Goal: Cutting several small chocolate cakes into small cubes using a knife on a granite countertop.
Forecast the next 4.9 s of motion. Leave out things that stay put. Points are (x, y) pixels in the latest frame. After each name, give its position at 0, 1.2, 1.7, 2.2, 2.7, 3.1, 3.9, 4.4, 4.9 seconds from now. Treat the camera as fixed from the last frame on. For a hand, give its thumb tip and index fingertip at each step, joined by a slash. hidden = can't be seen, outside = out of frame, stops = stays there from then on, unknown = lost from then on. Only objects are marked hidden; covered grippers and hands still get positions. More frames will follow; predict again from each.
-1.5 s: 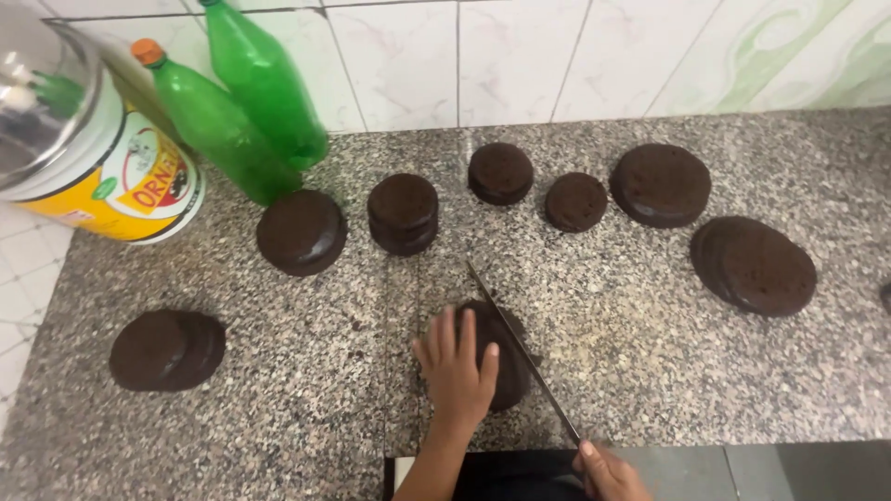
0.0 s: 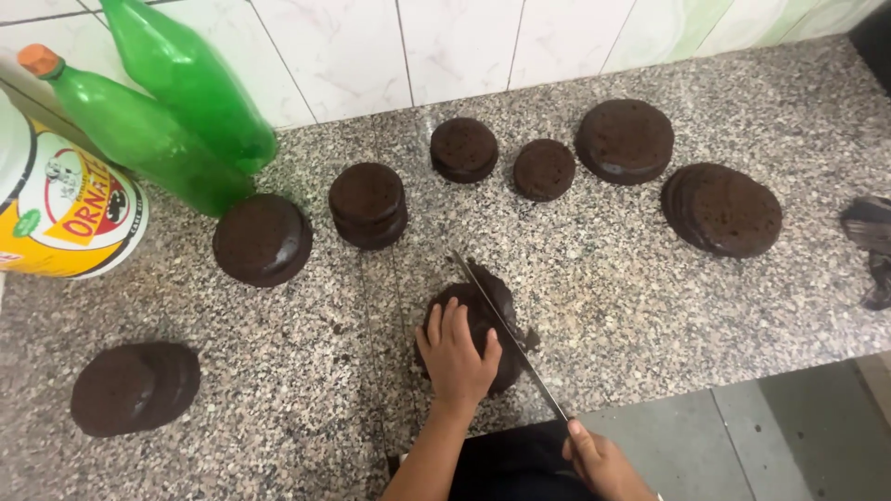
long steel knife: (518, 348) (499, 341) (508, 329) (510, 354) (508, 367) (490, 340) (493, 332) (491, 340) (495, 352)
left hand: (490, 332)/(461, 305) (489, 329)/(463, 306) (480, 336)/(462, 311) (479, 333)/(457, 308) (476, 332)/(455, 309) (476, 330)/(455, 307) (474, 338)/(454, 305) (466, 339)/(444, 313) (461, 338)/(440, 310)
right hand: (576, 425)/(572, 462) (557, 414)/(559, 445) (565, 411)/(558, 457) (570, 437)/(571, 477) (569, 443)/(571, 468) (544, 413)/(550, 449) (538, 404)/(543, 446) (550, 414)/(551, 453) (550, 429)/(551, 463)

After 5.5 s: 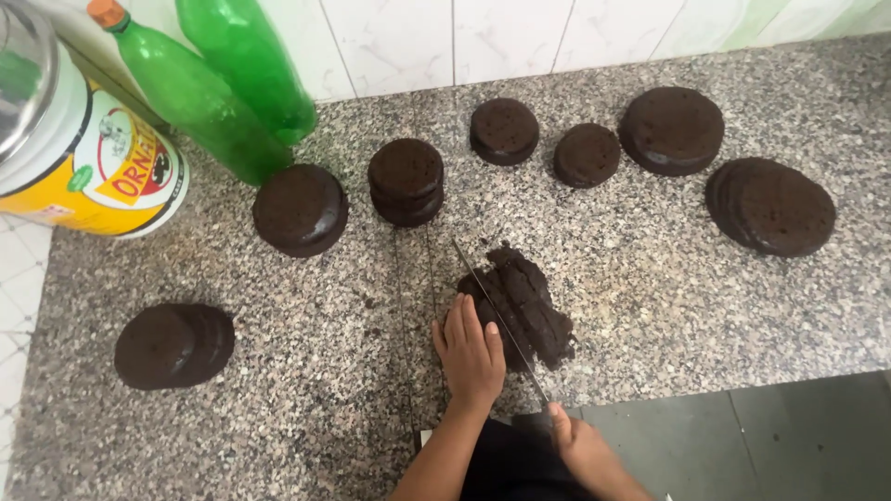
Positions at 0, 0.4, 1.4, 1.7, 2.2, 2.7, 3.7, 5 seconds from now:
long steel knife: (508, 330) (510, 335) (508, 335) (507, 341) (490, 328) (502, 339) (481, 332) (506, 311)
left hand: (490, 327)/(467, 297) (489, 323)/(466, 294) (480, 323)/(464, 301) (481, 323)/(464, 302) (482, 321)/(465, 298) (481, 320)/(463, 299) (457, 324)/(448, 297) (499, 354)/(464, 289)
right hand: (558, 407)/(561, 446) (558, 414)/(562, 453) (562, 418)/(561, 462) (559, 423)/(562, 456) (537, 404)/(535, 424) (553, 417)/(554, 436) (538, 402)/(539, 416) (561, 388)/(554, 432)

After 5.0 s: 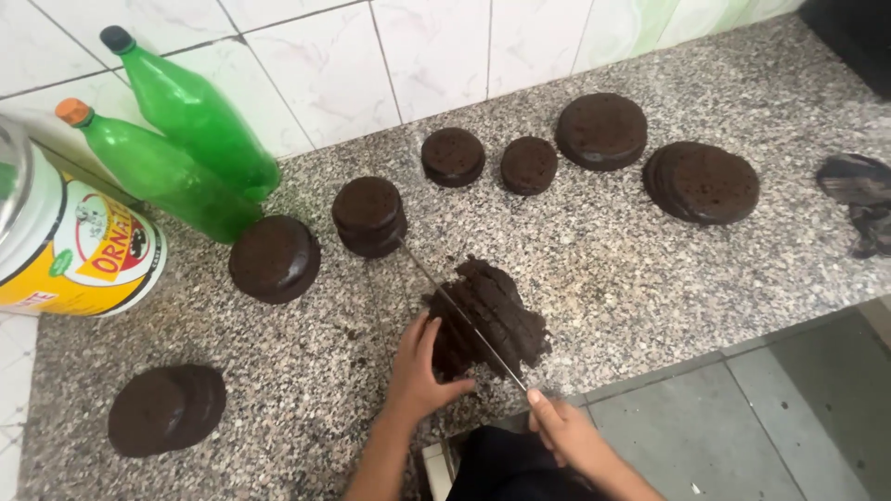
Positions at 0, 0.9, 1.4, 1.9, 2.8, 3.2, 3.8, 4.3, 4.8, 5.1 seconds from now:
long steel knife: (473, 327) (582, 322) (527, 329) (490, 333) (481, 336) (490, 340) (479, 340) (482, 334) (477, 350) (474, 346)
dark chocolate cake: (483, 321) (496, 321) (450, 332) (442, 340) (450, 337) stops
left hand: (470, 369)/(429, 313) (447, 355)/(534, 319) (464, 382)/(466, 295) (481, 384)/(449, 305) (478, 390)/(439, 314) (483, 395)/(430, 323) (483, 395)/(431, 325) (486, 397)/(427, 331) (473, 371)/(430, 336) (473, 371)/(430, 334)
right hand: (534, 391)/(538, 435) (621, 413)/(598, 450) (579, 403)/(573, 444) (545, 395)/(553, 436) (535, 397)/(546, 426) (550, 409)/(555, 453) (534, 401)/(542, 426) (544, 401)/(549, 444) (539, 423)/(550, 455) (530, 411)/(543, 449)

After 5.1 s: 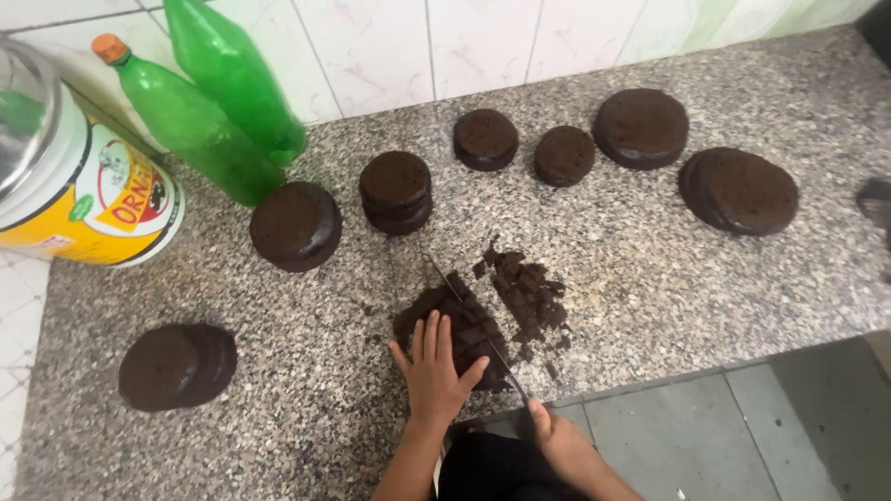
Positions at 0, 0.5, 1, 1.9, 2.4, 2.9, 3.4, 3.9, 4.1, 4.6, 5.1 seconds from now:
long steel knife: (484, 334) (497, 323) (475, 340) (472, 330) (455, 335) (462, 345) (470, 340) (458, 348) (460, 351) (444, 354) (468, 340)
dark chocolate cake: (473, 323) (473, 323) (473, 323) (473, 323) (473, 323) (473, 323) (473, 323) (473, 323) (473, 323) (473, 323) (497, 311)
left hand: (485, 360)/(443, 319) (467, 354)/(437, 318) (455, 348)/(428, 318) (454, 346)/(428, 318) (438, 347)/(420, 320) (449, 346)/(424, 320) (452, 344)/(424, 319) (417, 352)/(397, 325) stops
right hand: (536, 404)/(544, 442) (542, 385)/(543, 432) (530, 415)/(539, 455) (524, 391)/(530, 429) (518, 411)/(528, 448) (520, 413)/(529, 438) (531, 410)/(539, 422) (520, 414)/(533, 451) (522, 416)/(531, 445) (513, 414)/(523, 431) (531, 405)/(539, 422)

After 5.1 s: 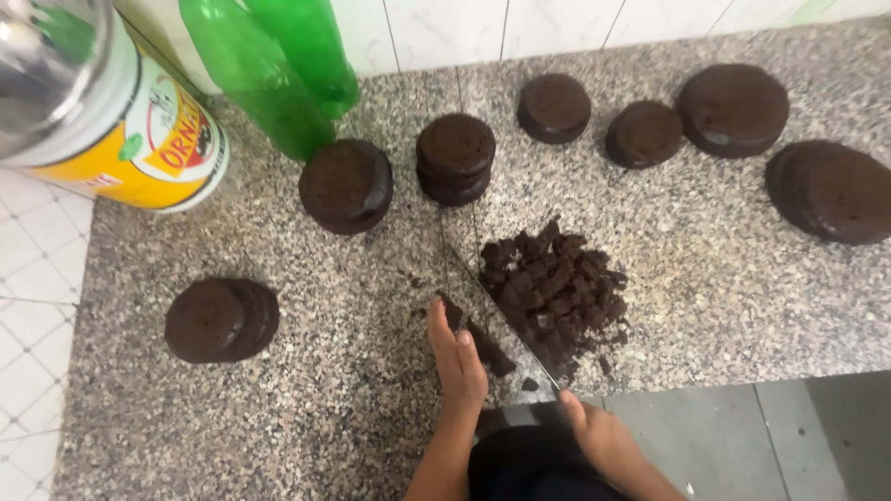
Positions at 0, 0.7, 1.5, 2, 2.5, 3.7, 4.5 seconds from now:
long steel knife: (507, 323) (469, 358) (484, 301) (447, 324) (475, 295) (478, 305) (513, 247)
left hand: (462, 331)/(438, 299) (367, 349)/(356, 330) (397, 331)/(442, 299) (434, 328)/(509, 303) (441, 331)/(512, 313) (479, 310)/(552, 386) (519, 360)/(572, 475)
right hand: (569, 398)/(572, 414) (547, 412)/(568, 417) (559, 382)/(553, 412) (550, 386)/(561, 389) (568, 357)/(584, 361) (613, 398)/(607, 390) (622, 345)/(616, 337)

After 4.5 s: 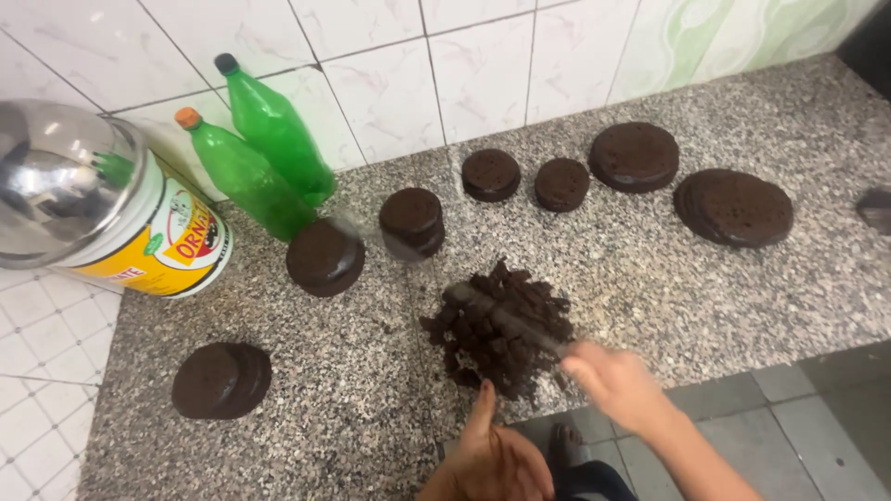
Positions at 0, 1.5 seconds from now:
long steel knife: (466, 292) (398, 418)
left hand: (487, 393)/(535, 489) (418, 372)/(476, 333)
right hand: (568, 364)/(568, 360) (526, 465)/(529, 459)

